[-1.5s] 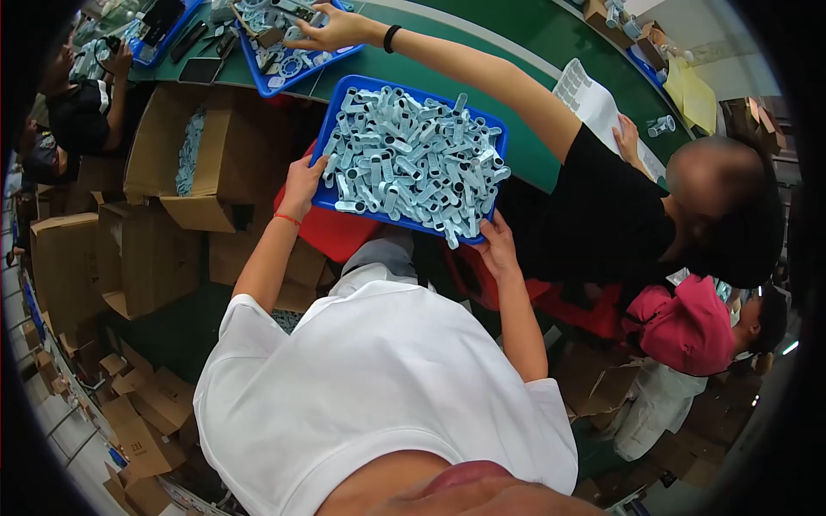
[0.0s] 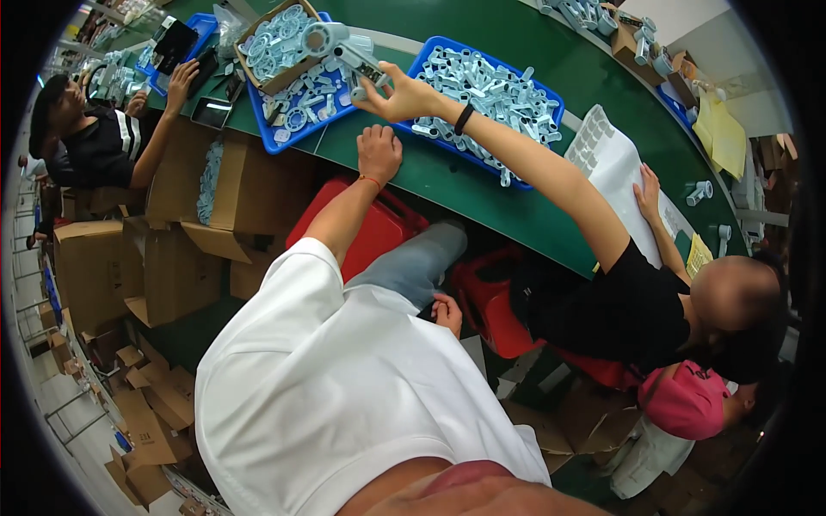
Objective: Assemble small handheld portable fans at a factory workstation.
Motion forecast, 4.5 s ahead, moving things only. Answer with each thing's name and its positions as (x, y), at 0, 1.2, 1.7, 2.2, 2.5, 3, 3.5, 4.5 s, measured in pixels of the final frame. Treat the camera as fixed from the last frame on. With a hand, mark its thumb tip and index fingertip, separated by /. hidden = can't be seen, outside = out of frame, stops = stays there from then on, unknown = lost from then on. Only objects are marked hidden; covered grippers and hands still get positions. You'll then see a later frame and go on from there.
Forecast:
light blue plastic handle part: hidden hidden hidden hidden hidden hidden (463, 87) (448, 163)
left hand: (396, 139)/(391, 137) (400, 164)/(398, 160) (386, 165)/(385, 159) (404, 163)/(400, 156) (406, 153)/(402, 148) (406, 145)/(402, 142) (395, 153)/(392, 149) (394, 154)/(392, 151)
right hand: (439, 302)/(432, 296) (455, 12)/(435, 28) (639, 171)/(644, 164) (432, 197)/(434, 182) (405, 177)/(387, 164) (468, 111)/(472, 89) (468, 96)/(462, 86) (439, 155)/(444, 145)

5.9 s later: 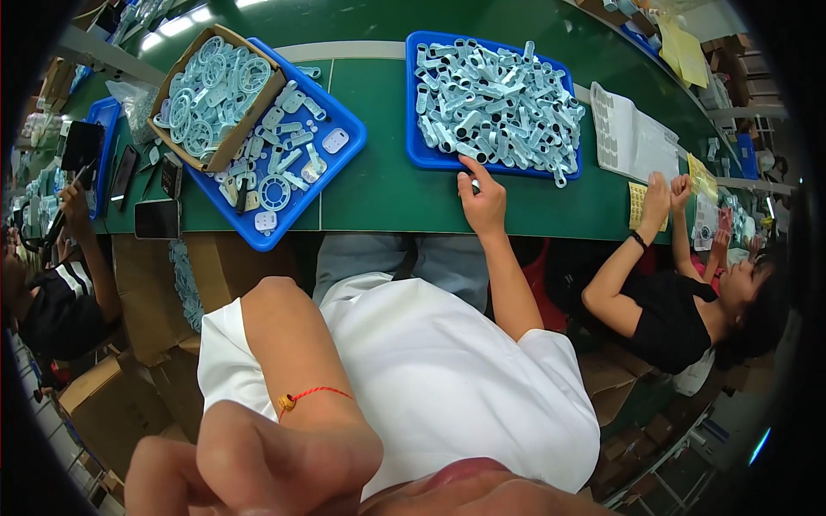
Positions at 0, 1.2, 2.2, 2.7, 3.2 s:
light blue plastic handle part: (475, 184) (475, 180) (485, 179) (468, 183) (455, 172)
right hand: (459, 173)/(461, 157) (461, 173)/(462, 157) (469, 171)/(467, 155) (457, 175)/(452, 162) (439, 166)/(441, 149)

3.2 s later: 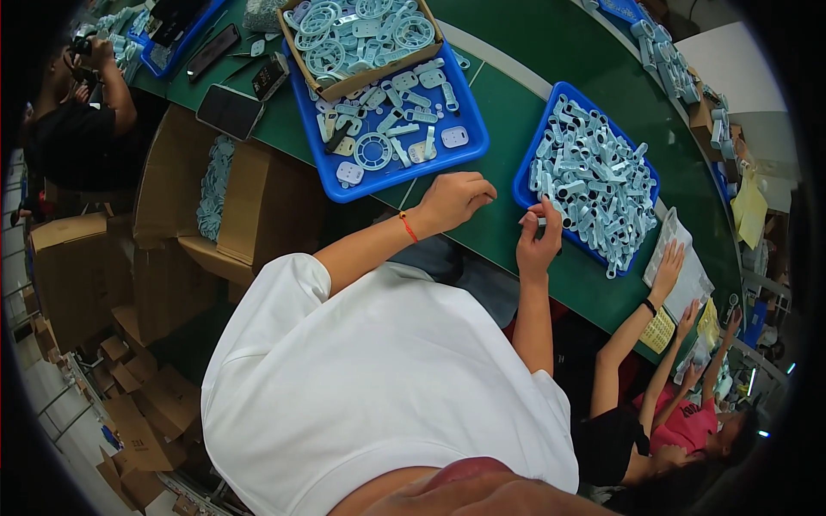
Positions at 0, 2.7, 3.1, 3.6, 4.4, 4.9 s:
light blue plastic handle part: (539, 223) (543, 222) (526, 217) (507, 214) stops
left hand: (485, 200)/(489, 196) (490, 200)/(481, 198) (490, 200)/(481, 197) (488, 198)/(481, 196) (472, 63)/(482, 51) (498, 63)/(499, 50)
right hand: (529, 211)/(539, 198) (531, 217)/(551, 202) (517, 219)/(532, 204) (495, 223)/(494, 212) (497, 224)/(498, 209) (495, 222)/(499, 207)

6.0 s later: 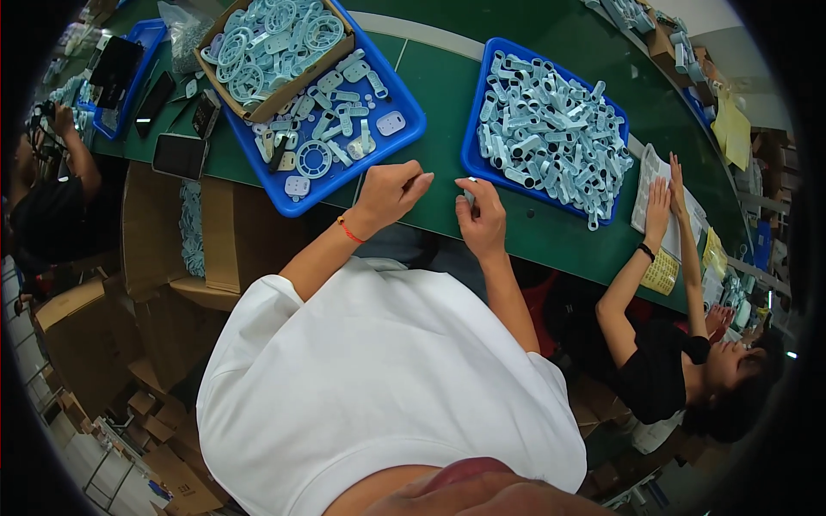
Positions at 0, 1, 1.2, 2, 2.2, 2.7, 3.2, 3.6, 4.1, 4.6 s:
left hand: (424, 177)/(416, 180) (369, 205)/(367, 191) (356, 218)/(357, 205) (350, 234)/(341, 240) (391, 219)/(388, 223) (445, 161)/(446, 158) stops

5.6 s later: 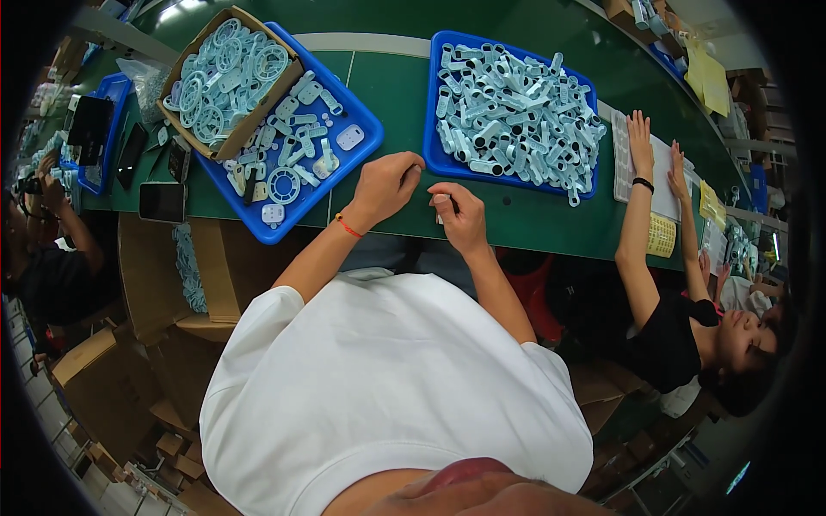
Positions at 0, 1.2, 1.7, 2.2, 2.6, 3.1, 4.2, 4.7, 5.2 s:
light blue plastic handle part: (439, 212) (439, 198) (437, 195) (434, 195) (522, 218) (524, 219) (443, 208) stops
light blue plastic handle part: hidden hidden hidden (533, 199) (533, 199) (516, 204) hidden hidden hidden
right hand: (433, 194)/(432, 189) (425, 207)/(434, 176) (424, 205)/(429, 182) (428, 200)/(429, 184) (510, 202)/(520, 202) (508, 209)/(517, 197) (435, 211)/(432, 195) (425, 213)/(421, 200) (430, 211)/(432, 191)

